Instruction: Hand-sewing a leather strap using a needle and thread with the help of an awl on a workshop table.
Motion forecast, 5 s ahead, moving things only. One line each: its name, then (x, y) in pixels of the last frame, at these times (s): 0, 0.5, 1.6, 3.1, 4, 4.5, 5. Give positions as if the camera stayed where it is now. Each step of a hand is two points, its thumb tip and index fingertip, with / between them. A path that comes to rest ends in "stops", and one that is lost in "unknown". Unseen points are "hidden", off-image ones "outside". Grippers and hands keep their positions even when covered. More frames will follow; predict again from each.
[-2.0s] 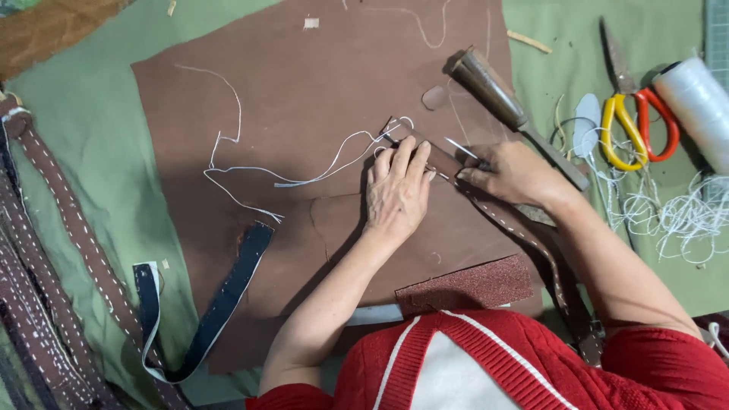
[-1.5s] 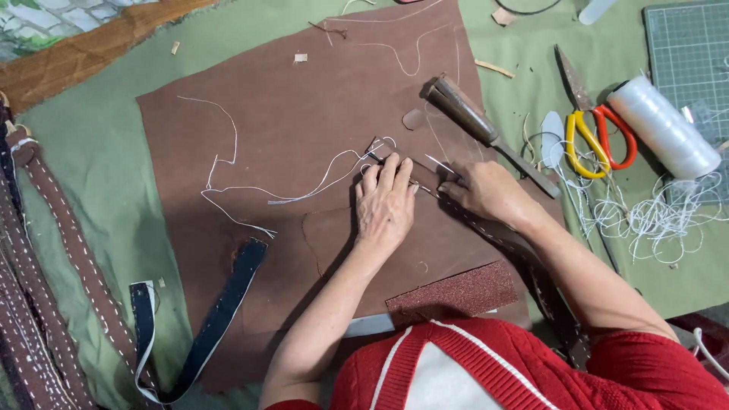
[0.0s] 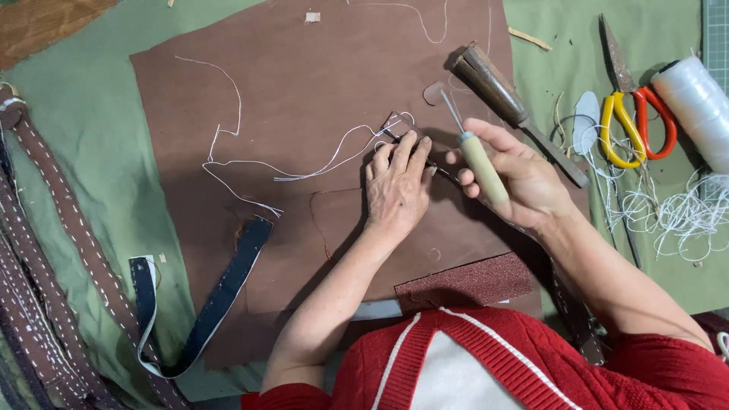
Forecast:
awl with pale wooden handle: (478, 159) (476, 124) (454, 114) (470, 96) (429, 100) (413, 103) (413, 108)
dark metal hammer: (511, 110) (511, 110) (511, 110) (511, 110) (511, 110) (508, 99) (499, 24)
left hand: (429, 170)/(426, 142) (429, 172)/(425, 142) (428, 172)/(425, 142) (429, 170)/(426, 142) (411, 119)/(411, 90) (421, 117)/(407, 104) (416, 118)/(405, 103)
right hand: (483, 157)/(467, 124) (483, 137)/(471, 101) (434, 126)/(440, 102) (455, 82)/(452, 99) (405, 118)/(423, 106) (497, 115)/(517, 64) (517, 107)/(550, 41)

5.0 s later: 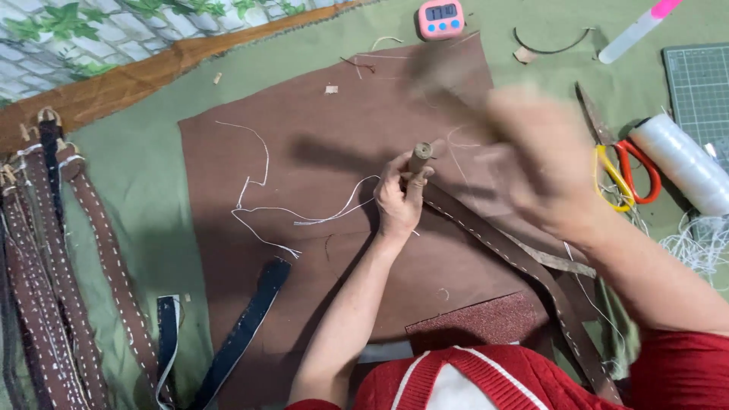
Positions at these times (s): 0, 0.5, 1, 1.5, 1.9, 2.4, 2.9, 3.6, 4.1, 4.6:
awl with pale wooden handle: (418, 161) (410, 162) (413, 159) (426, 153) (439, 146) (418, 143) (427, 146) (451, 143) (446, 147) (452, 152)
dark metal hammer: (478, 105) (453, 146) (507, 144) (509, 154) stops
left hand: (422, 169)/(411, 157) (424, 167)/(408, 159) (426, 169)/(410, 160) (420, 169)/(415, 166) (435, 206)/(426, 188) (435, 209)/(426, 187) stops
right hand: (504, 161)/(523, 112) (456, 179)/(447, 120) (499, 158)/(502, 127) (403, 168)/(407, 146) (420, 155)/(430, 127) (411, 154)/(412, 121) (414, 148)/(414, 128) (438, 146)/(447, 131) (432, 156)/(447, 126) (431, 160)/(448, 133)

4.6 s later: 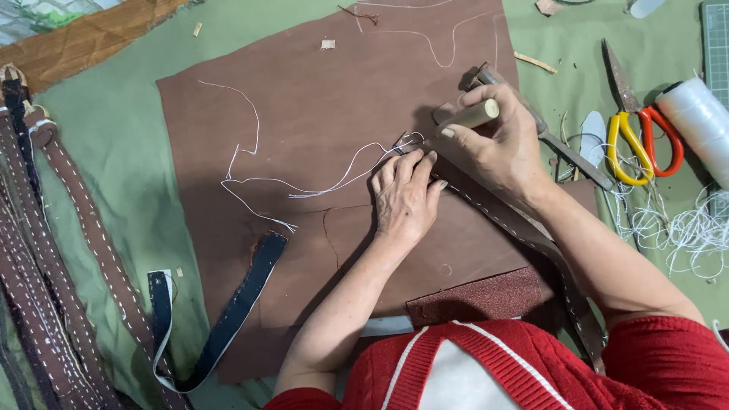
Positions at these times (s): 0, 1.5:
right hand: (443, 129)/(463, 98) (434, 136)/(446, 107)

